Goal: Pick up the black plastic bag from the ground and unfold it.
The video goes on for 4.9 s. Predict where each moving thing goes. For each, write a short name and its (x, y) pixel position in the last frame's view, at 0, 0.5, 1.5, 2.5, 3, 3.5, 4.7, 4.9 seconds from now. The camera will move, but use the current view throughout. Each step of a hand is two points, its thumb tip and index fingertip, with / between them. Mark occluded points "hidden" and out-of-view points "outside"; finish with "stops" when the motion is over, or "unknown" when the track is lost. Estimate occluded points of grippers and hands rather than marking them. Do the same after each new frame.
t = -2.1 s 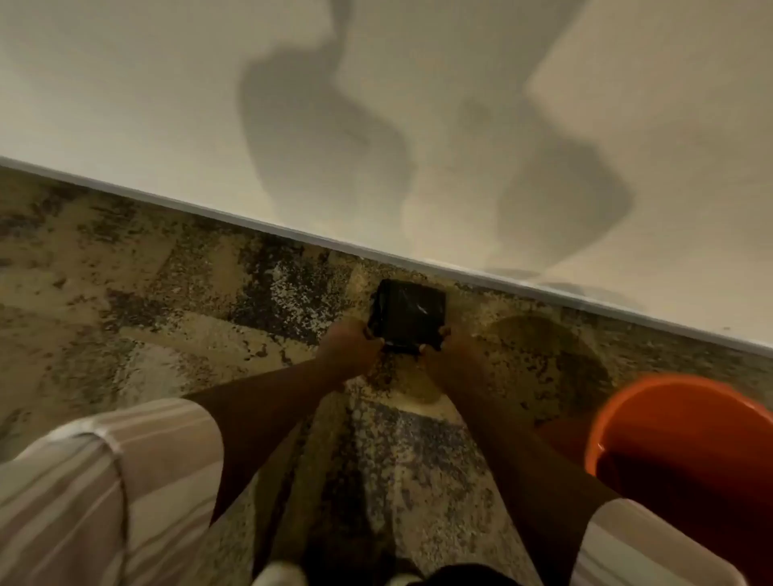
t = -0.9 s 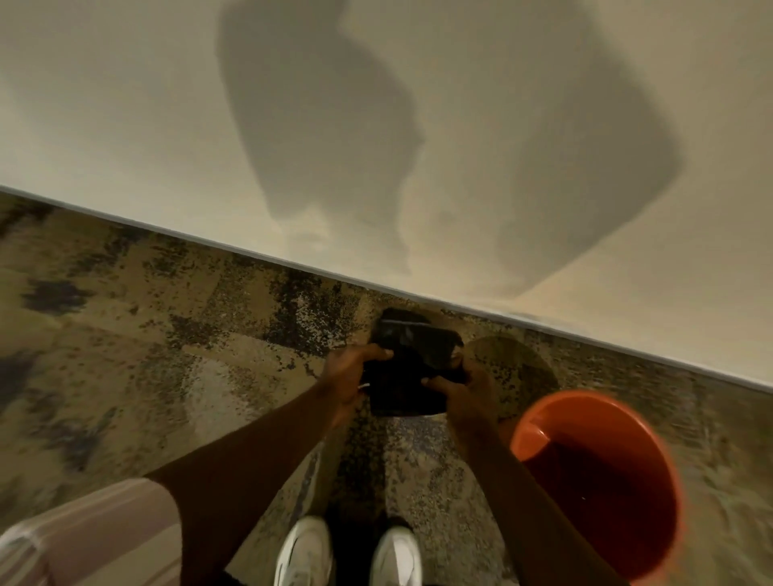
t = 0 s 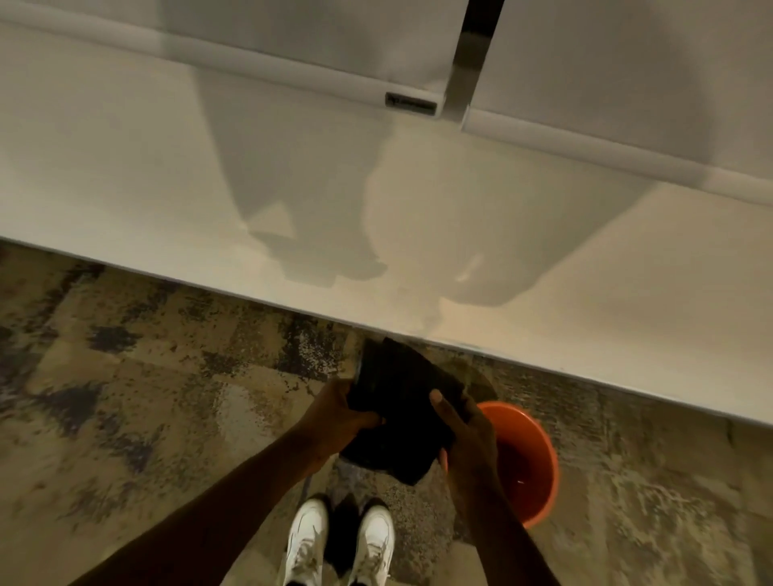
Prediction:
black plastic bag: (402, 411) (387, 447) (493, 502) (564, 573) (523, 515) (533, 542) outside (450, 578)
left hand: (385, 420)/(389, 400) (379, 416)/(384, 409) (391, 400)/(373, 421) (486, 513)/(516, 536) (400, 445)/(435, 445) (474, 470)/(470, 479) (359, 437)/(341, 485) (347, 347)/(344, 399)
right hand: (430, 398)/(432, 384) (435, 413)/(436, 400) (550, 511)/(564, 479) outside outside outside/(527, 568) outside outside

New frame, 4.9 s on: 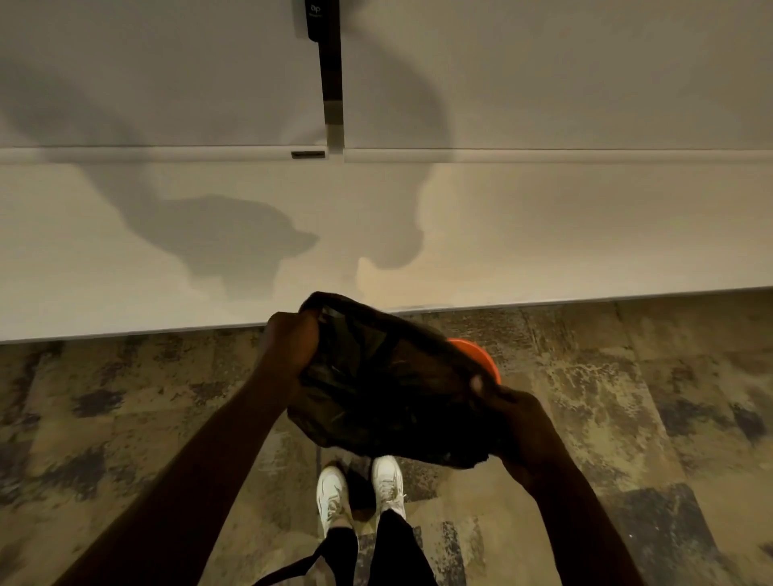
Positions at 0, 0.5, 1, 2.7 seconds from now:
black plastic bag: (394, 384) (429, 365) (474, 335) (520, 421)
left hand: (315, 302)/(322, 331) (341, 334)/(346, 347) (382, 305)/(399, 275) (448, 357)/(457, 360)
right hand: (471, 381)/(455, 390) (512, 402)/(509, 390) (551, 362)/(562, 356) (614, 392)/(573, 404)

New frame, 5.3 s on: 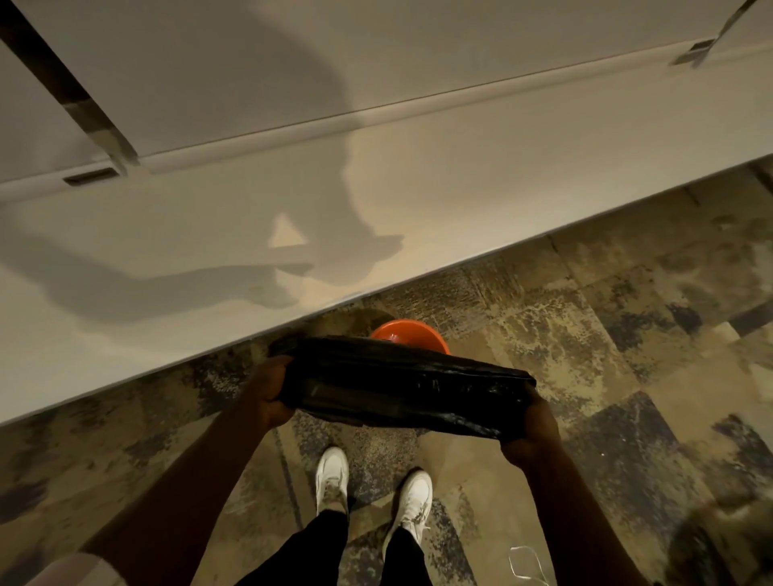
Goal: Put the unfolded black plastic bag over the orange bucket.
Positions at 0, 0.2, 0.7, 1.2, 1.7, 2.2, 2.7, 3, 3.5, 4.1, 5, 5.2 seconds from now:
black plastic bag: (407, 387) (410, 393) (419, 392) (417, 382) (409, 395) (410, 383) (408, 374) (407, 371) stops
left hand: (301, 356)/(314, 357) (314, 356)/(322, 358) (337, 332)/(350, 354) (361, 346)/(367, 365) (354, 378)/(355, 387) (355, 362)/(358, 373) (373, 335)/(369, 333) (380, 336)/(377, 329) (378, 325)/(374, 324) (358, 340)/(363, 342) (357, 378)/(363, 380) (355, 364)/(359, 362)
right hand: (513, 374)/(499, 386) (517, 368)/(506, 387) (508, 374)/(490, 395) (482, 366)/(464, 382) (462, 385)/(448, 395) (461, 374)/(448, 384) (450, 349)/(452, 355) (445, 339)/(446, 343) (436, 330)/(438, 337) (438, 334)/(437, 340) (446, 342)/(440, 343) (447, 351)/(441, 349)

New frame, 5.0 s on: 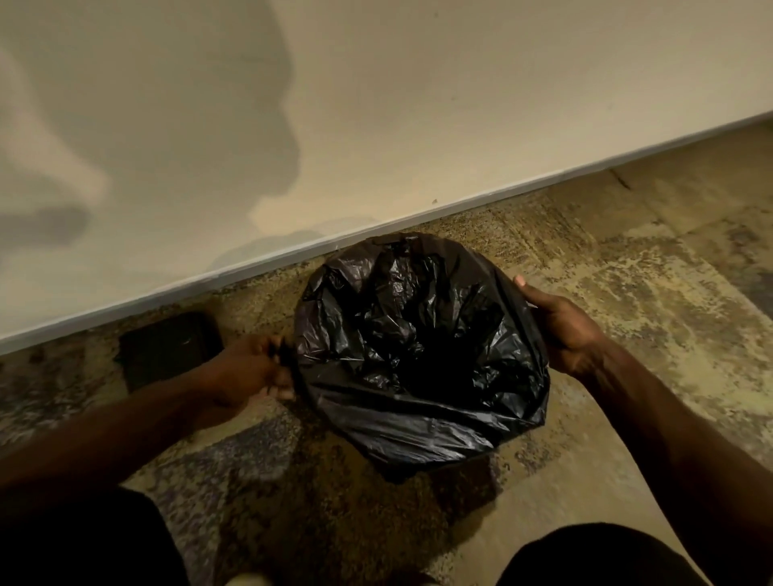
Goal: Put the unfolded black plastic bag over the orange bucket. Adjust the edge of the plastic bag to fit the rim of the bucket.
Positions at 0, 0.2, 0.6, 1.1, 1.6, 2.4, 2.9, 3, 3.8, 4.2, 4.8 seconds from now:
black plastic bag: (420, 354) (418, 352) (420, 352) (420, 354) (426, 358) (422, 357) (417, 350) (418, 348) (421, 333) (417, 343) (418, 339)
left hand: (294, 383)/(305, 381) (289, 345)/(299, 339) (335, 311)/(324, 311) (350, 286)/(326, 265) (357, 390)/(358, 353) (367, 276)/(347, 270) (366, 261)/(344, 272) (360, 257)/(334, 275) (322, 294)/(309, 352) (370, 401)/(363, 428) (363, 388)/(349, 426)
right hand: (512, 282)/(489, 296) (513, 309)/(496, 307) (509, 269)/(503, 288) (509, 255)/(516, 242) (458, 320)/(459, 319) (497, 272)/(486, 281) (527, 301)/(503, 312) (532, 305)/(513, 321) (538, 349)/(508, 361) (481, 377)/(470, 394) (526, 412)/(516, 456)

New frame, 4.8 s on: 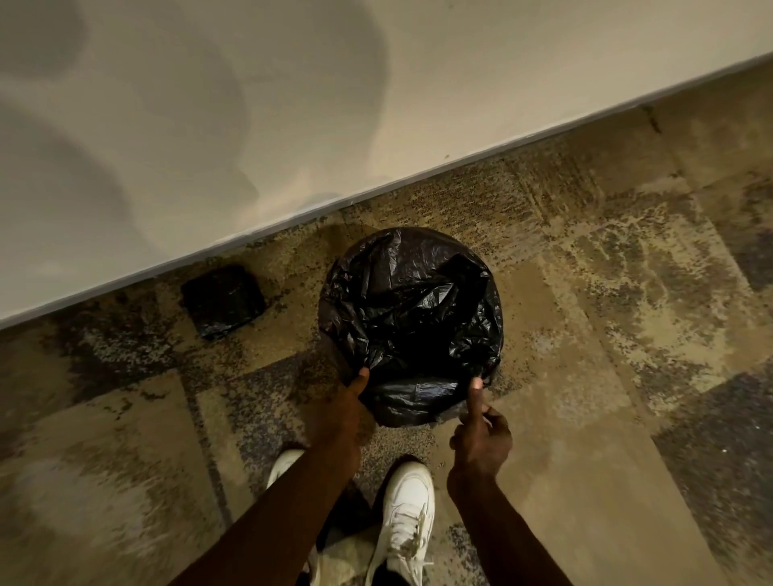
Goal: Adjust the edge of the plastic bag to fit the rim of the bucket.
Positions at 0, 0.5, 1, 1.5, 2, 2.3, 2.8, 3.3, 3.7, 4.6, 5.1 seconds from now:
left hand: (369, 363)/(360, 379) (376, 381)/(379, 379) (383, 393)/(384, 383) (339, 344)/(340, 341) (348, 346)/(346, 346) (336, 321)/(334, 341) (340, 326)/(340, 339) (330, 311)/(328, 336) (335, 317)/(337, 330) (342, 341)/(331, 346) (342, 337)/(331, 351)
right hand: (478, 385)/(469, 408) (429, 386)/(428, 383) (430, 376)/(423, 373) (481, 329)/(485, 349) (478, 334)/(474, 359) (491, 299)/(489, 321) (492, 289)/(486, 320) (495, 256)/(498, 279) (443, 257)/(463, 266) (474, 301)/(502, 283) (385, 317)/(396, 274)

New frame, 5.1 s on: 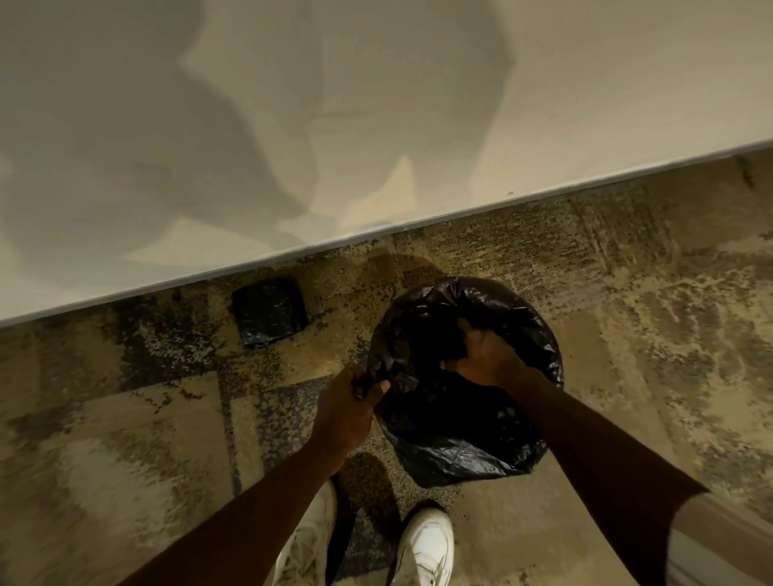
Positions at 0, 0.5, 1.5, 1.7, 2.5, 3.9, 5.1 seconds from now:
left hand: (386, 380)/(372, 390) (386, 379)/(374, 386) (410, 412)/(405, 457) (432, 444)/(426, 449) (403, 419)/(402, 423) (390, 401)/(391, 399) (385, 399)/(376, 389)
right hand: (431, 362)/(446, 315) (469, 381)/(493, 358) (550, 401)/(557, 397) (534, 405)/(534, 411) (536, 412)/(522, 398) (555, 417)/(530, 403) (550, 387)/(539, 386)

